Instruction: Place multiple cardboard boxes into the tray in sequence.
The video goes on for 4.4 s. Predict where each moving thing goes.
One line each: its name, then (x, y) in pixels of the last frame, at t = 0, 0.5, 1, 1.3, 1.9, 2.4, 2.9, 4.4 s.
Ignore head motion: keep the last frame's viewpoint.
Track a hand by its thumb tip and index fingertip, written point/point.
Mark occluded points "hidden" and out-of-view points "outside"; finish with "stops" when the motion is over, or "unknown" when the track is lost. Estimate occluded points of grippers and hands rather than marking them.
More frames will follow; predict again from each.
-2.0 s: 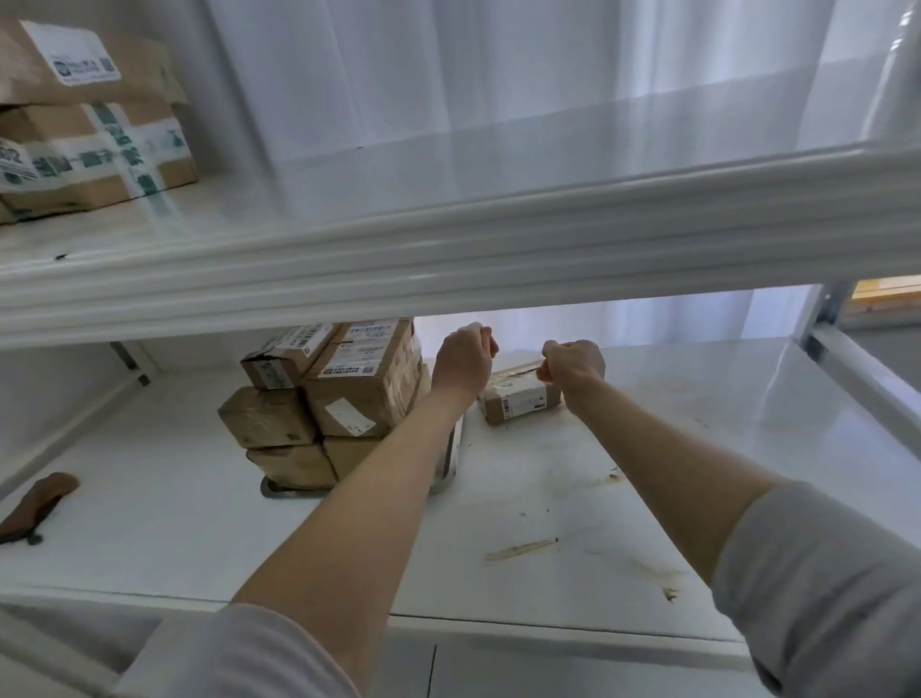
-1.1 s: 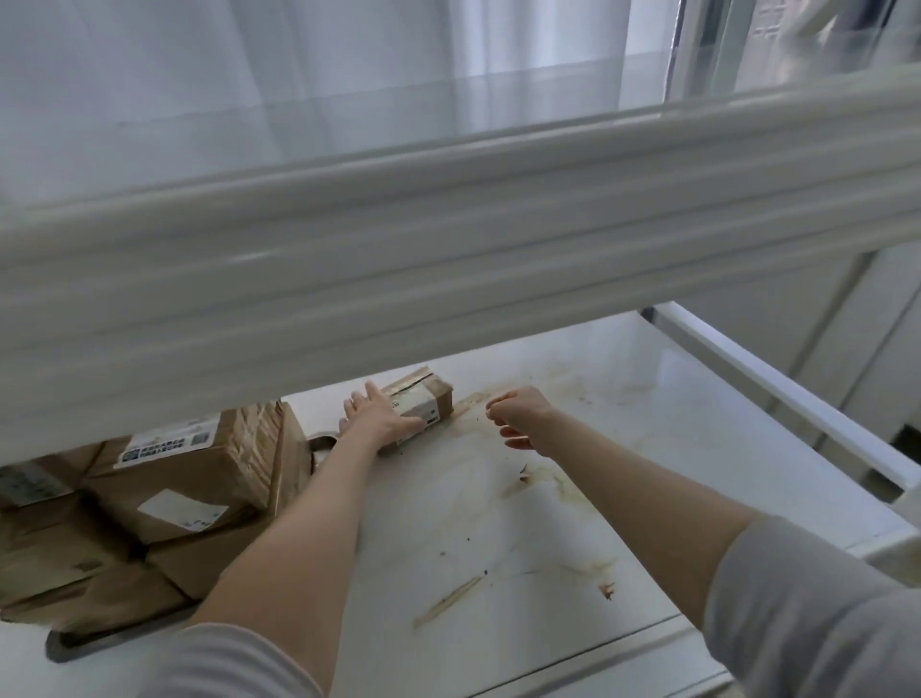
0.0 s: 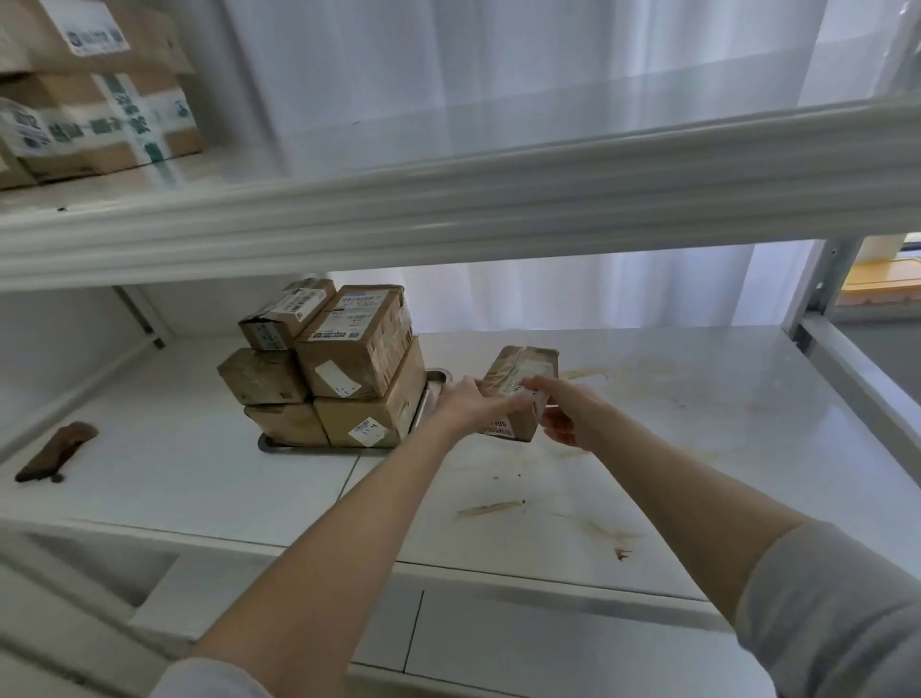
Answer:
left hand: (537, 394)/(484, 393) (482, 355)/(483, 395) (499, 398)/(494, 389) (490, 387)/(494, 392) (490, 371)/(487, 401) (511, 405)/(479, 382) (518, 422)/(482, 388) (517, 376)/(484, 353)
right hand: (519, 386)/(532, 404) (540, 368)/(547, 406) (544, 370)/(544, 408) (547, 370)/(545, 406) (540, 375)/(539, 395) (519, 368)/(526, 398) (508, 386)/(524, 397) (507, 406)/(542, 357)

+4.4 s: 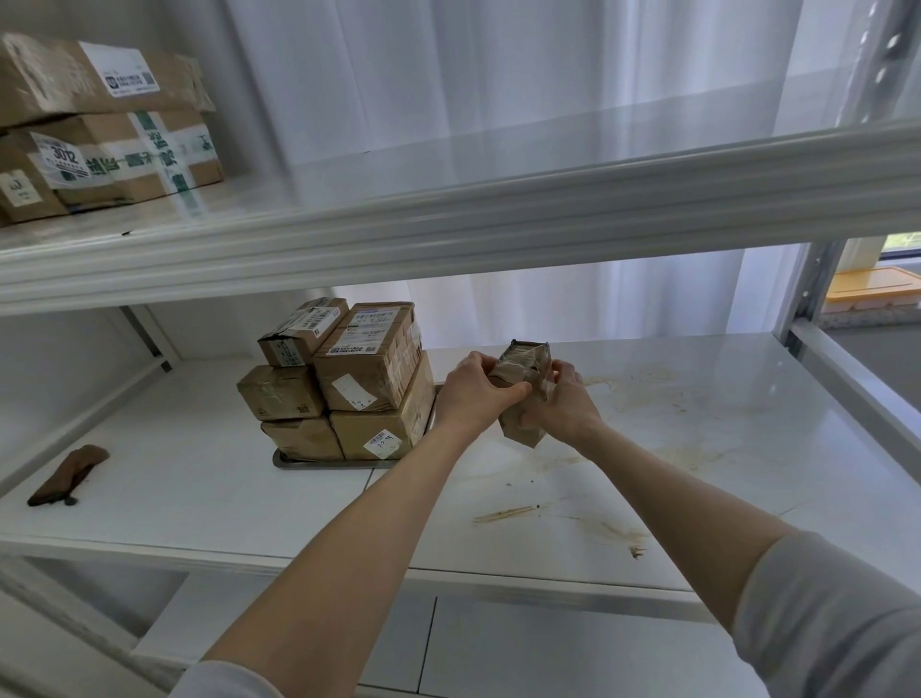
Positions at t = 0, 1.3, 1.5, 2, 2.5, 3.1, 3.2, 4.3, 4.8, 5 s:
small cardboard box labeled 72-3-7309: (524, 389) (492, 393) (489, 388) (490, 388) (484, 383) (479, 332) (468, 321) (361, 322) (367, 322) (368, 319)
left hand: (529, 382)/(496, 362) (511, 373)/(473, 365) (486, 369)/(469, 359) (493, 359)/(495, 367) (462, 366)/(476, 369) (473, 338)/(466, 340) (463, 319)/(453, 317) (334, 292)/(337, 298) (334, 298)/(339, 312) (330, 302)/(332, 305)
right hand: (519, 412)/(550, 366) (490, 407)/(522, 387) (497, 387)/(514, 388) (492, 397)/(506, 401) (505, 384)/(503, 400) (497, 332)/(496, 351) (486, 321)/(484, 341) (360, 298)/(366, 306) (362, 306)/(365, 313) (361, 309)/(363, 314)

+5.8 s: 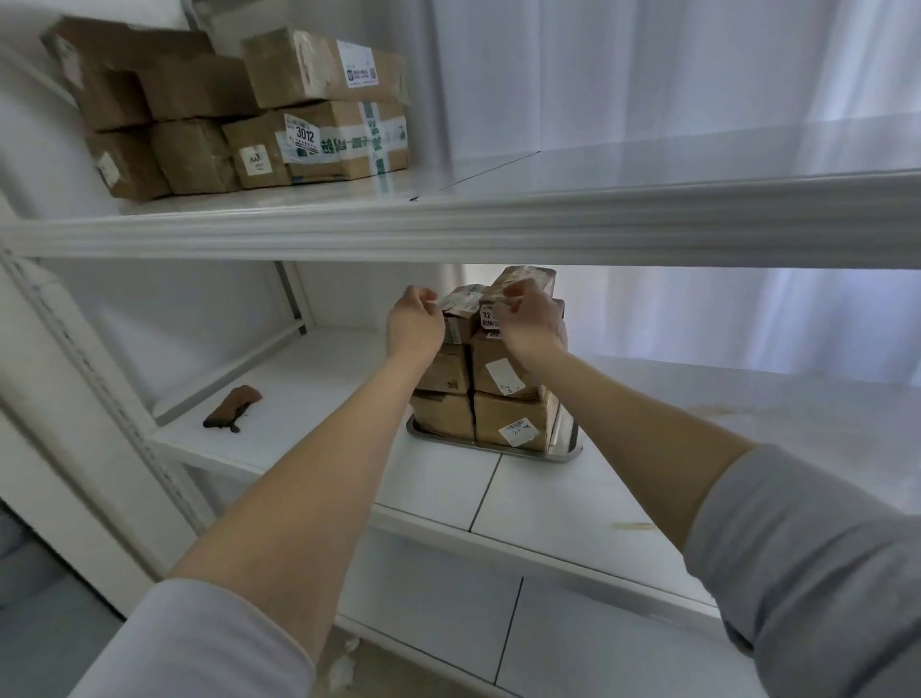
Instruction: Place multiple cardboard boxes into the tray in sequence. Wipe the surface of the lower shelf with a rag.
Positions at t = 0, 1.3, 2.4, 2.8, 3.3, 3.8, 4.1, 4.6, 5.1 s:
brown rag: (232, 407) hidden (337, 446) (466, 491) (610, 484) (601, 492) (601, 492) (601, 492) (601, 446)
metal tray with stacked boxes: (497, 425) (497, 425) (497, 425) (497, 425) (497, 425) (497, 425) (487, 415) stops
left hand: (426, 306)/(431, 298) (215, 399)/(237, 392) (332, 455)/(353, 435) (466, 499)/(490, 481) (603, 500)/(624, 487) (574, 450)/(570, 448) (553, 438)/(554, 442) (536, 434)/(539, 434) (600, 463)/(610, 437)
right hand: (505, 300)/(503, 287) (262, 381)/(261, 376) (348, 436)/(354, 440) (489, 471)/(487, 477) (619, 467)/(617, 468) (590, 449)/(577, 456) (574, 437)/(564, 435) (558, 430)/(548, 421) (651, 430)/(635, 424)

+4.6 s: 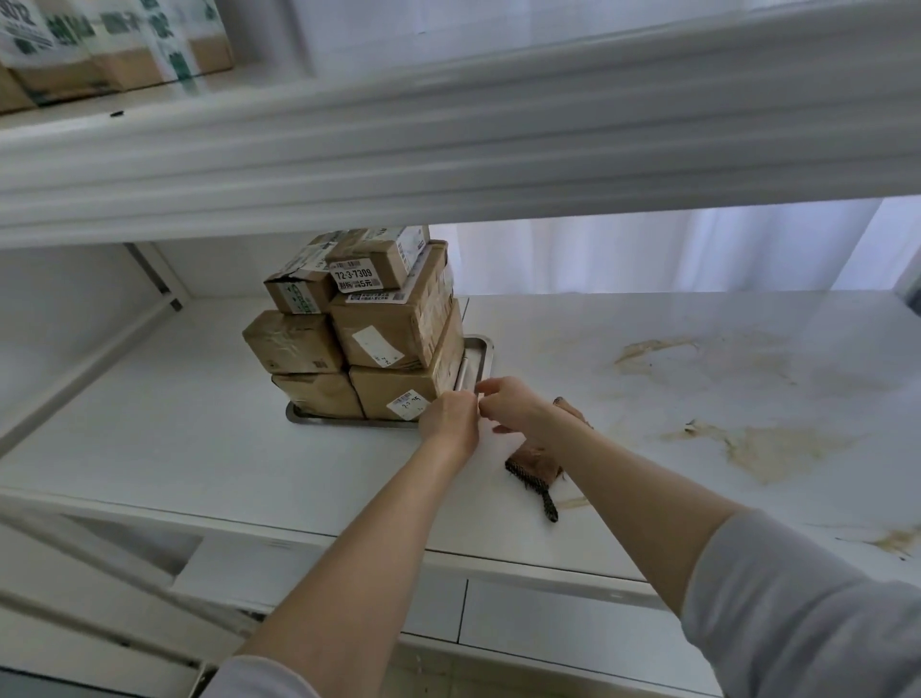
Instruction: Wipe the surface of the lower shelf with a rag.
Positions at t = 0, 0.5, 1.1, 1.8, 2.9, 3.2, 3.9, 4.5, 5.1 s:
brown rag: (543, 455) (537, 406) (609, 409) (569, 359) (592, 405) (585, 448) (555, 413) (642, 467) (530, 475)
left hand: (462, 409)/(467, 406) (536, 429)/(545, 395) (608, 404)/(611, 397) (548, 367)/(544, 343) (566, 377)/(584, 379) (594, 431)/(576, 413) (541, 426)/(540, 413) (614, 501)/(632, 464) (498, 487)/(503, 452)
right hand: (486, 403)/(475, 391) (589, 387)/(571, 380) (630, 370)/(609, 364) (615, 374)/(621, 343) (609, 399)/(604, 382) (605, 396)/(592, 384) (636, 402)/(608, 397) (648, 488)/(649, 455) (557, 494)/(530, 470)

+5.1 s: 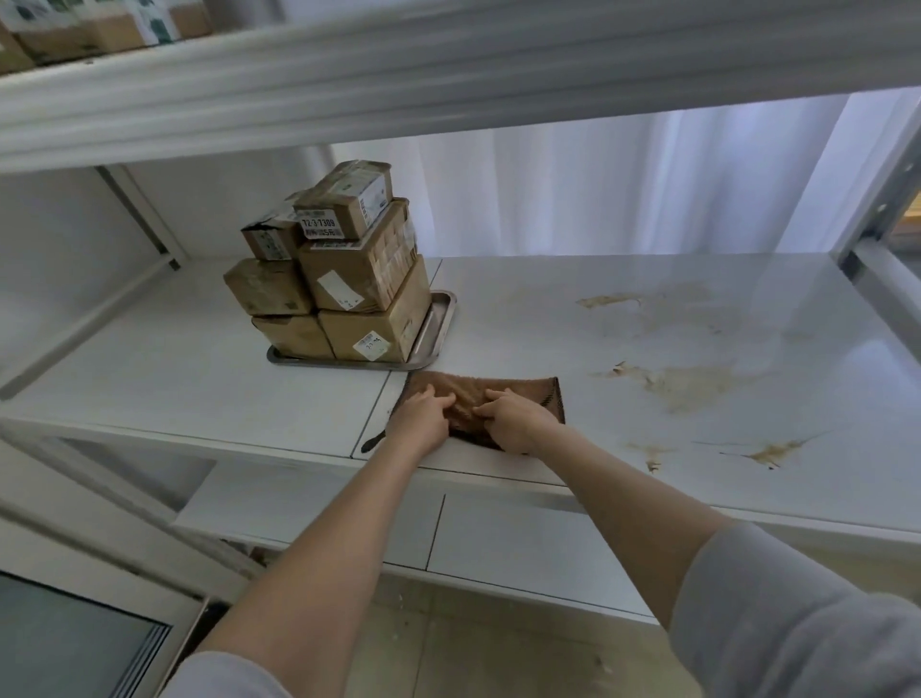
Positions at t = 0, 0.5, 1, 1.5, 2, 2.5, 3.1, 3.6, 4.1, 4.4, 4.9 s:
brown rag: (475, 407) (517, 385) (490, 411) (537, 428) (629, 428) (685, 436) (838, 440) (685, 418) (798, 396) (795, 384) (589, 371)
left hand: (444, 414)/(453, 388) (482, 400)/(489, 380) (456, 426)/(478, 412) (498, 433)/(502, 422) (610, 439)/(618, 428) (652, 452)/(643, 431) (804, 463)/(820, 434) (660, 430)/(646, 415) (778, 412)/(774, 404) (762, 394)/(762, 381) (566, 371)/(554, 361)
right hand: (492, 418)/(474, 402) (520, 388)/(517, 372) (501, 423)/(486, 418) (549, 430)/(549, 416) (651, 440)/(645, 426) (711, 454)/(699, 433) (864, 453)/(850, 439) (721, 439)/(694, 417) (835, 412)/(830, 396) (828, 399)/(826, 389) (635, 393)/(604, 381)

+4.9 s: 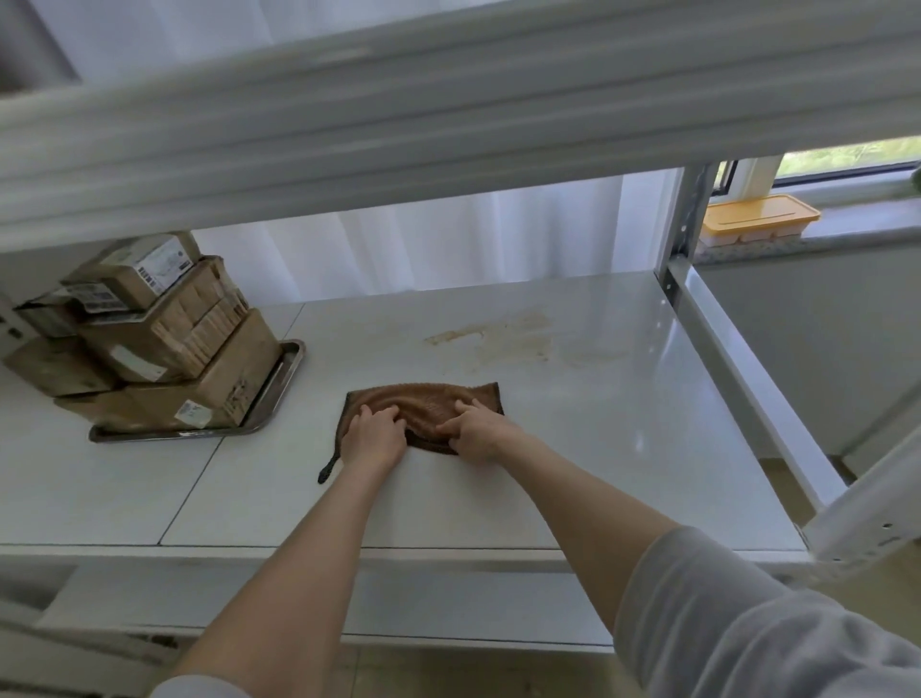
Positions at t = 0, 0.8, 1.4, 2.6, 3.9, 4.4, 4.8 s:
brown rag: (419, 414) (577, 387) (365, 409) (480, 424) (615, 455) (492, 459) (370, 414)
left hand: (396, 418)/(392, 406) (548, 405)/(557, 389) (347, 407)/(347, 405) (465, 428)/(463, 427) (602, 477)/(616, 465) (427, 480)/(454, 460) (328, 439)/(339, 414)
right hand: (456, 434)/(434, 423) (590, 404)/(604, 381) (397, 420)/(391, 408) (497, 447)/(494, 436) (655, 461)/(657, 450) (534, 463)/(522, 440) (379, 435)/(379, 416)

